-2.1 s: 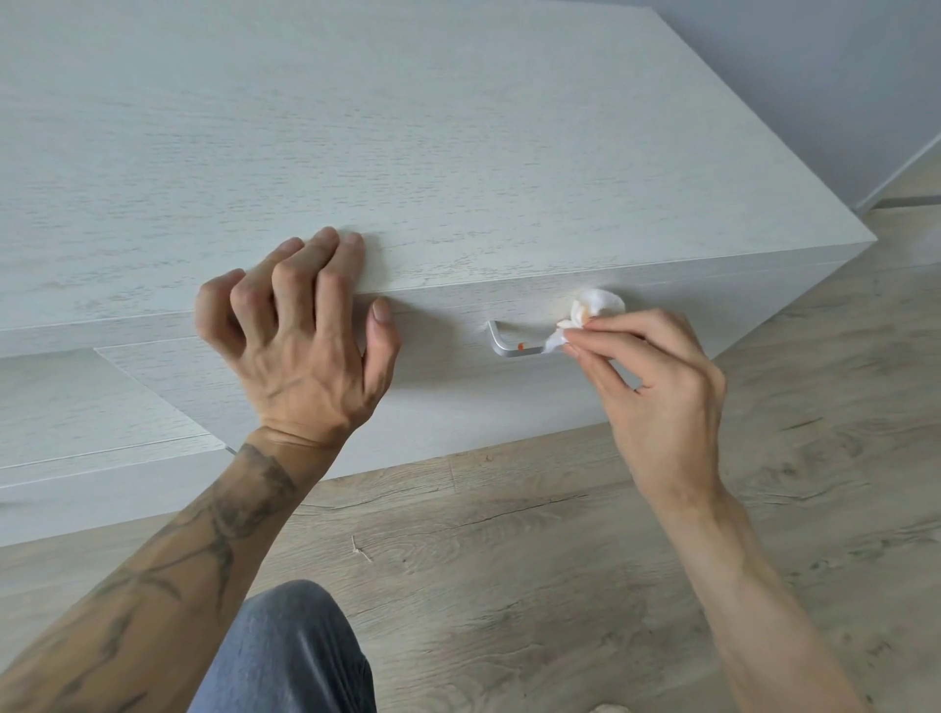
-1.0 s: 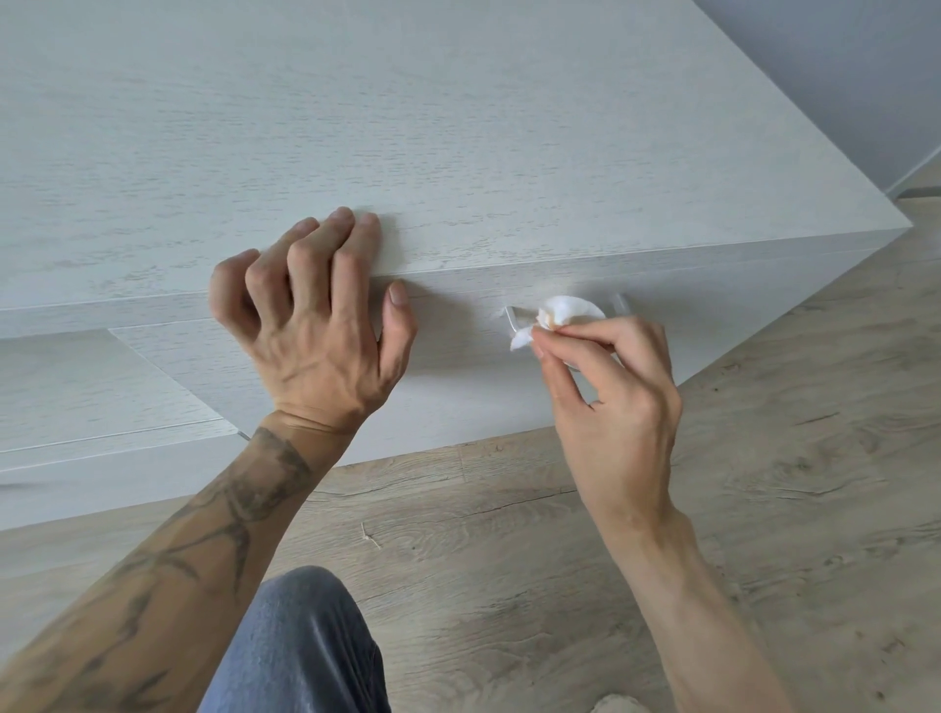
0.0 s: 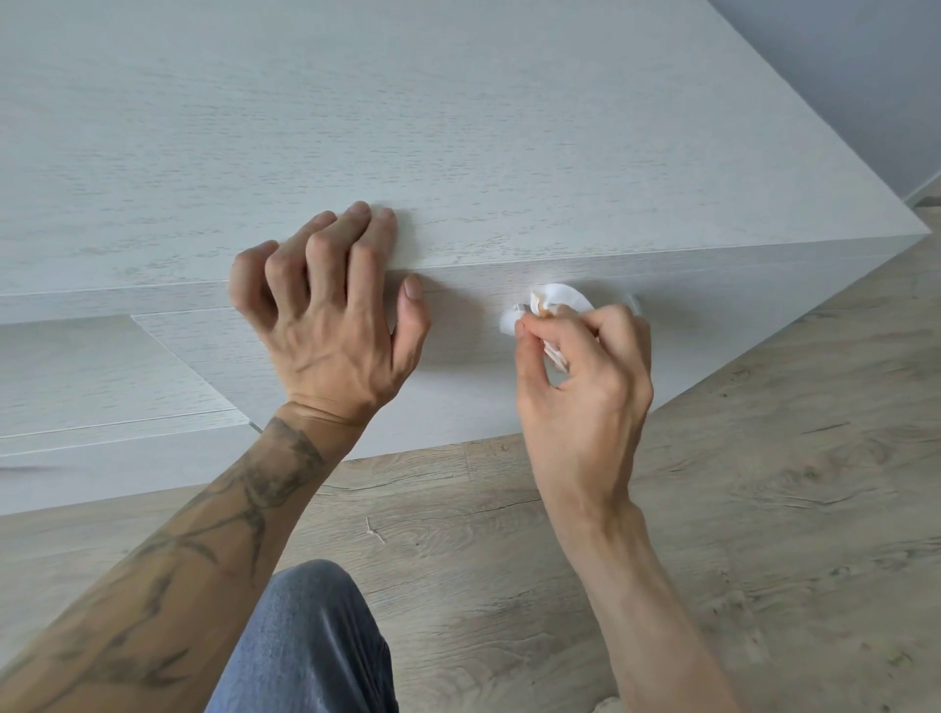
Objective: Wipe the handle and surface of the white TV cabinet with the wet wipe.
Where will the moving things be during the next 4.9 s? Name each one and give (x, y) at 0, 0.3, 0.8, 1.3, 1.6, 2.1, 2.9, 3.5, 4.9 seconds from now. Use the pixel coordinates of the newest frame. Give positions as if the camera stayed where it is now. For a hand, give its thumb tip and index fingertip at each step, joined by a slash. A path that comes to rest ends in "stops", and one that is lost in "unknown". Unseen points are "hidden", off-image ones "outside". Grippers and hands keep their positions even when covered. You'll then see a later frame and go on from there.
crumpled white wet wipe: (544, 307) (542, 305) (540, 301) (544, 311) (580, 313) (637, 317) (571, 326) (534, 310) (443, 358)
right hand: (540, 329)/(535, 330) (537, 324)/(532, 327) (533, 319)/(527, 321) (538, 333)/(534, 328) (576, 335)/(577, 317) (645, 344)/(641, 313) (564, 341)/(581, 318) (536, 337)/(528, 325) (455, 371)/(451, 367)

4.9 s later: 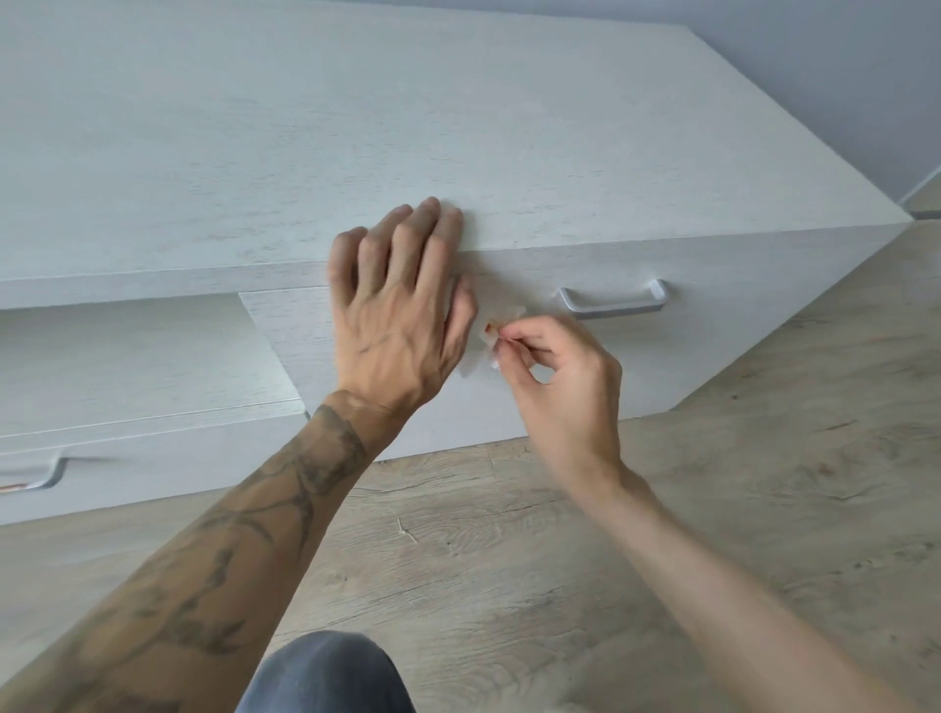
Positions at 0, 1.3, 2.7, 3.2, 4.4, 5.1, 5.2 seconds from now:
crumpled white wet wipe: (494, 335) (33, 469) (28, 474) (1, 480) outside outside outside
left hand: (452, 264)/(434, 208) outside outside stops
right hand: (504, 347)/(502, 342) (52, 466)/(30, 446) (37, 498)/(25, 478) (14, 500)/outside outside outside outside

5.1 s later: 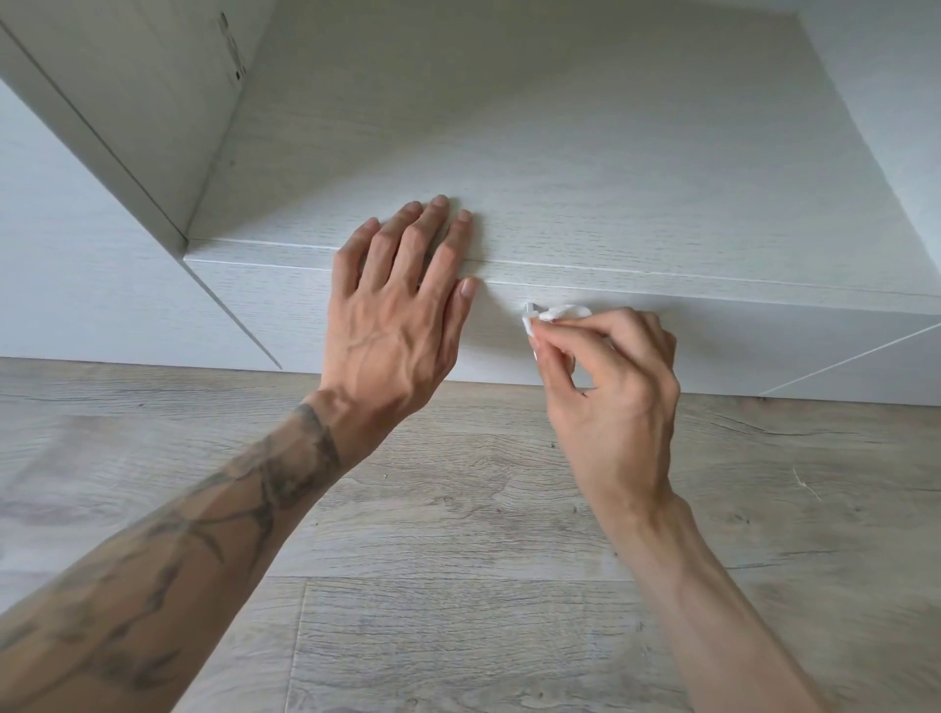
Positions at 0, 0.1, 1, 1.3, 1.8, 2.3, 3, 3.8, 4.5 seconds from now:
crumpled white wet wipe: (550, 316) (549, 316) (532, 315) (527, 318) (541, 331) (607, 337) (638, 332) (593, 338) (511, 320)
right hand: (549, 333)/(543, 321) (545, 333)/(539, 324) (549, 327)/(545, 340) (542, 325)/(536, 337) (565, 338)/(557, 326) (632, 345)/(632, 334) (633, 362)/(655, 336) (601, 356)/(612, 321) (532, 332)/(524, 317)

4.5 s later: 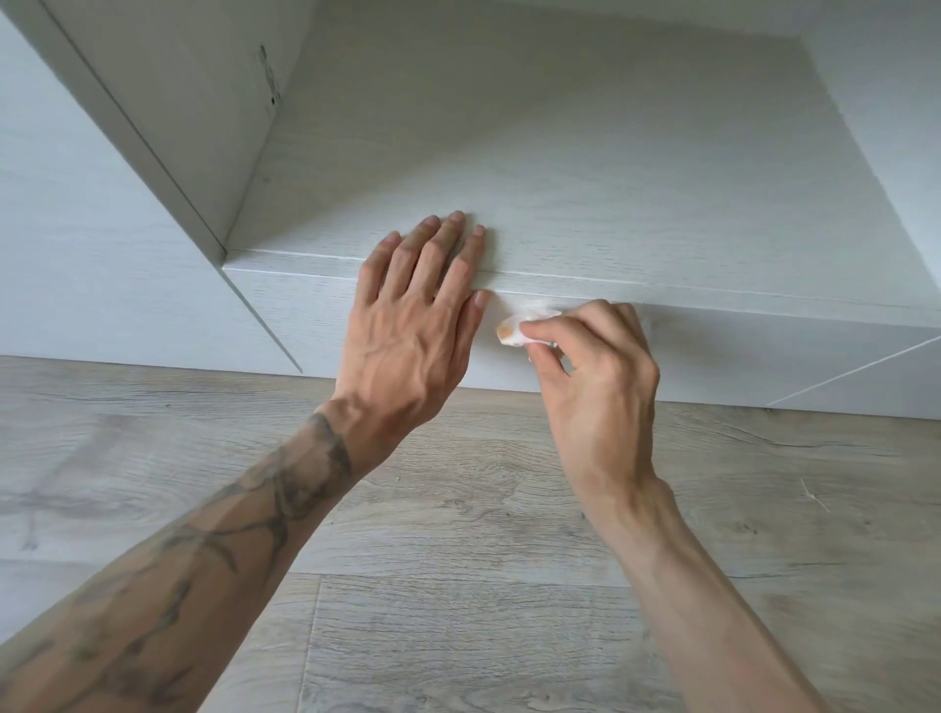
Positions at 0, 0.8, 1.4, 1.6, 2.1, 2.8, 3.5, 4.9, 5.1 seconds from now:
crumpled white wet wipe: (522, 328) (380, 225) outside outside outside outside outside outside outside
left hand: (470, 283)/(461, 220) (120, 242)/(111, 124) unknown
right hand: (542, 339)/(535, 325) (403, 264)/(378, 215) unknown

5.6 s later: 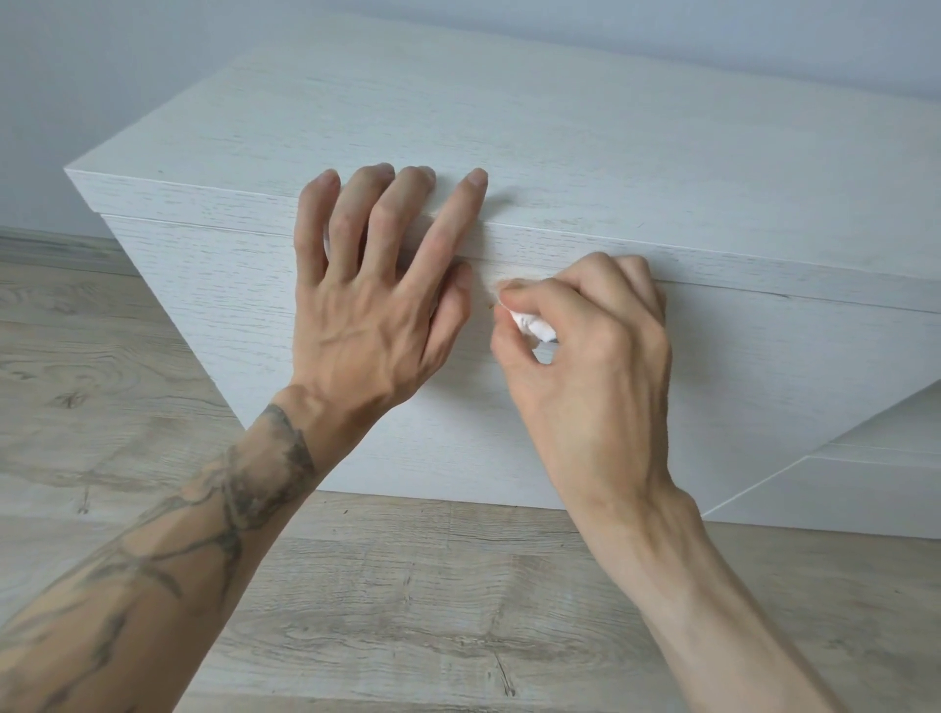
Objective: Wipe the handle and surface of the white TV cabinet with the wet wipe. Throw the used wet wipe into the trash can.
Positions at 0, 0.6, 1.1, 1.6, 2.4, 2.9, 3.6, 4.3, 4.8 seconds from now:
crumpled white wet wipe: (529, 320) (540, 306) (641, 324) (665, 336) (494, 294) (498, 310) hidden hidden hidden
left hand: (437, 251)/(439, 166) (438, 253)/(440, 168) (437, 253)/(438, 169) (435, 253)/(437, 168) (412, 244)/(429, 164) (415, 247)/(430, 174) unknown
right hand: (523, 310)/(518, 313) (544, 329)/(535, 327) (635, 351)/(634, 336) (683, 360)/(682, 337) (514, 309)/(483, 312) (537, 301)/(516, 319) unknown

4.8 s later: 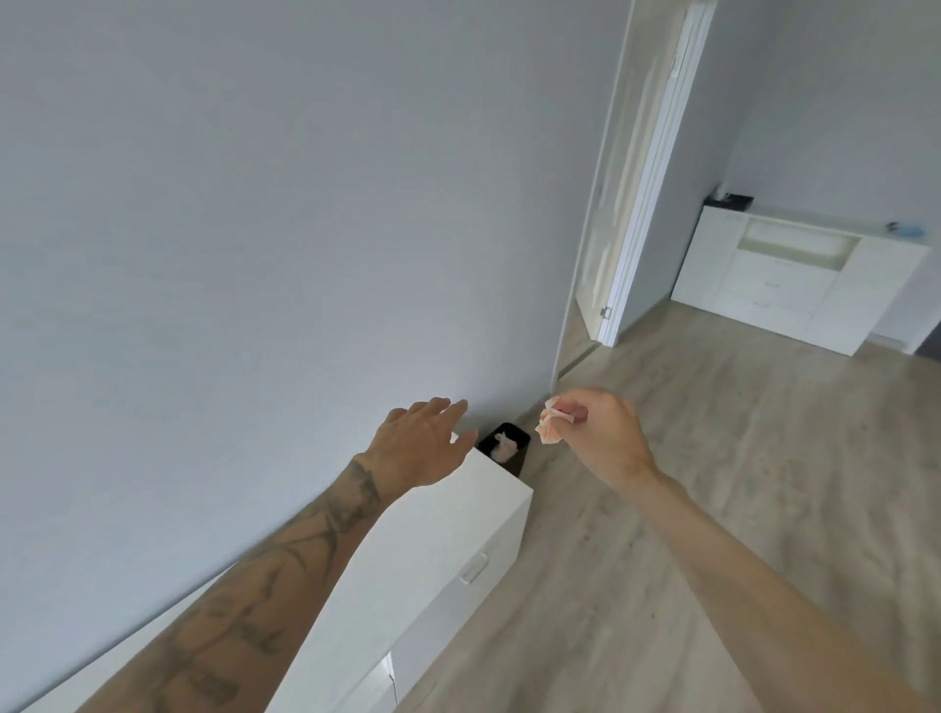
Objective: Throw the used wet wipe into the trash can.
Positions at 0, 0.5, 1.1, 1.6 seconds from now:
crumpled white wet wipe: (551, 425) (626, 307) (595, 288) (541, 338)
left hand: (470, 426)/(466, 397) (568, 317)/(558, 306) (555, 304)/(540, 301) (515, 355)/(503, 357)
right hand: (556, 421)/(547, 415) (625, 310)/(623, 306) (593, 288)/(592, 285) (543, 341)/(541, 338)

